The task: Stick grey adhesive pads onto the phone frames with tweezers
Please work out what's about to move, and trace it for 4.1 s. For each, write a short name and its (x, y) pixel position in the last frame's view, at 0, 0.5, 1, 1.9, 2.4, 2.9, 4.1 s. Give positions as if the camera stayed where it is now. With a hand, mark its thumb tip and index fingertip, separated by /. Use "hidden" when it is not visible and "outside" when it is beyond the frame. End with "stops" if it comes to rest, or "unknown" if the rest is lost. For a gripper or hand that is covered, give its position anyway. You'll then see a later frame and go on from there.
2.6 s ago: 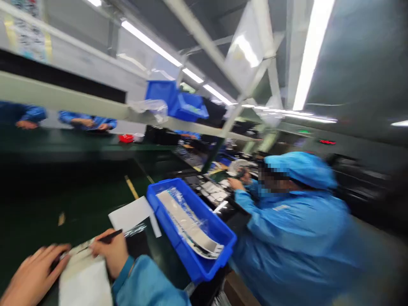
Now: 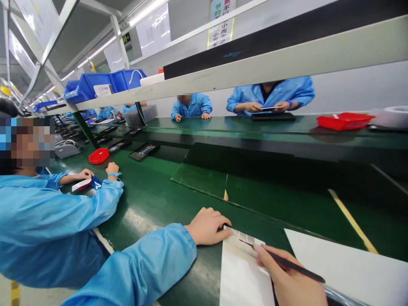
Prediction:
black tweezers: (285, 263) (284, 260) (280, 260) (284, 261) (285, 263) (287, 265) (314, 274)
black tray with phone frame: (273, 116) (273, 116) (273, 116) (273, 116) (273, 116) (273, 116) (254, 167)
left hand: (233, 233)/(231, 226) (233, 233)/(231, 226) (232, 233)/(231, 226) (231, 233)/(231, 226) (233, 233)/(230, 223) (231, 233)/(231, 224) (231, 171)/(230, 171)

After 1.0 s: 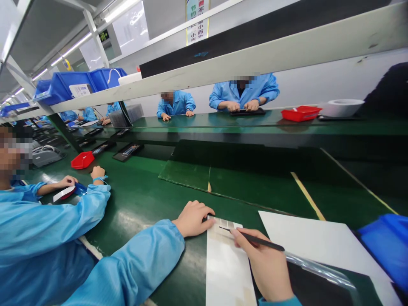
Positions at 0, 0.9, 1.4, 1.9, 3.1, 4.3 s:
black tweezers: (254, 239) (256, 239) (258, 241) (260, 242) (279, 246) (229, 261)
black tray with phone frame: (247, 111) (247, 111) (247, 111) (247, 111) (231, 159) (199, 287)
grey adhesive pad: hidden hidden hidden hidden (241, 228) (201, 263)
left hand: (215, 222)/(214, 216) (215, 222)/(214, 215) (216, 222)/(214, 213) (215, 222)/(214, 213) (212, 164)/(212, 164) (195, 231)/(202, 232)

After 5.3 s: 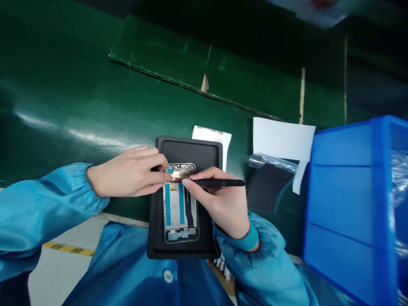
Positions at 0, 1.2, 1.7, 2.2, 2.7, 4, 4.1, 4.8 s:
black tweezers: (210, 183) (209, 184) (289, 213) (263, 202) (265, 202) (304, 223) (298, 222) (236, 198)
grey adhesive pad: hidden hidden hidden (224, 188) (224, 188) (231, 199) (228, 196) (189, 192)
left hand: (162, 182)/(168, 178) (165, 187)/(170, 182) (159, 190)/(172, 182) (225, 193)/(226, 185) (222, 192)/(226, 186) (240, 200)/(233, 200) (233, 196)/(230, 198) (168, 186)/(173, 180)
right hand: (184, 181)/(189, 180) (183, 181)/(188, 181) (251, 201)/(257, 199) (239, 195)/(242, 192) (242, 196)/(243, 193) (261, 213)/(276, 209) (256, 211)/(270, 205) (204, 193)/(212, 192)

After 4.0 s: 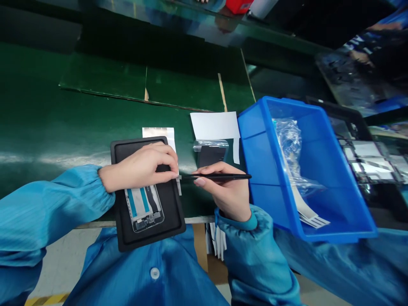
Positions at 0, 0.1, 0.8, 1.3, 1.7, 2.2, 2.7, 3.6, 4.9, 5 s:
black tweezers: (217, 177) (213, 177) (175, 173) (161, 177) (159, 177) (159, 177) (160, 178) (160, 178) (199, 206) (202, 209)
grey adhesive pad: (178, 178) (176, 176) (148, 181) (136, 184) (135, 182) (136, 182) (137, 182) (137, 181) (134, 178) (134, 178)
left hand: (177, 174)/(176, 176) (172, 172)/(173, 175) (124, 179)/(130, 173) (121, 202)/(127, 187) (121, 201)/(128, 187) (121, 201)/(128, 187) (121, 201)/(128, 187) (126, 200)/(133, 181) (118, 193)/(110, 204) (115, 189)/(109, 202)
right hand: (193, 179)/(202, 173) (190, 179)/(198, 172) (153, 176)/(161, 174) (141, 182)/(148, 180) (138, 181)/(145, 179) (139, 180)/(145, 179) (140, 180)/(146, 180) (141, 180)/(147, 180) (179, 201)/(182, 200) (181, 202)/(182, 201)

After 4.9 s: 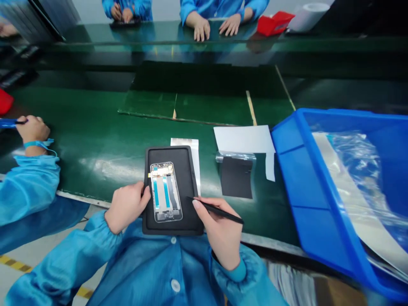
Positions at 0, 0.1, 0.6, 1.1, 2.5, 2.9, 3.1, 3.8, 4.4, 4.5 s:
black tweezers: (217, 211) (219, 214) (190, 191) (222, 148) (215, 156) (223, 185) stops
black tray with phone frame: (171, 190) (174, 194) (106, 150) (19, 133) stops
left hand: (147, 190)/(140, 198) (146, 186)/(140, 195) (89, 147)/(86, 145) (179, 150)/(180, 141) (182, 146)/(188, 138) (192, 174)/(200, 167) stops
right hand: (197, 203)/(200, 204) (198, 203)/(201, 204) (172, 187)/(173, 187) (209, 143)/(206, 142) (199, 152)/(199, 152) (203, 183)/(204, 180) stops

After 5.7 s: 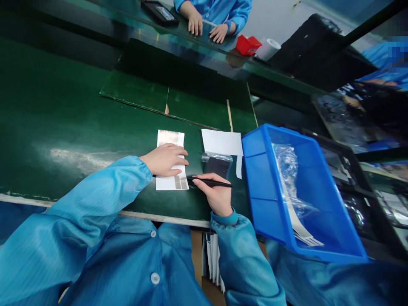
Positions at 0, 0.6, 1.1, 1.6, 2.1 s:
black tweezers: (211, 182) (215, 182) (212, 181) (216, 180) (218, 151)
grey adhesive pad: (183, 178) (186, 178) (184, 176) (190, 175) (184, 145)
left hand: (181, 170)/(187, 164) (189, 174)/(186, 175) (187, 172)/(184, 173) (187, 166)/(187, 163) (166, 130)/(168, 128)
right hand: (194, 178)/(197, 176) (198, 177)/(202, 176) (197, 178)/(200, 174) (200, 176)/(203, 174) (198, 146)/(199, 145)

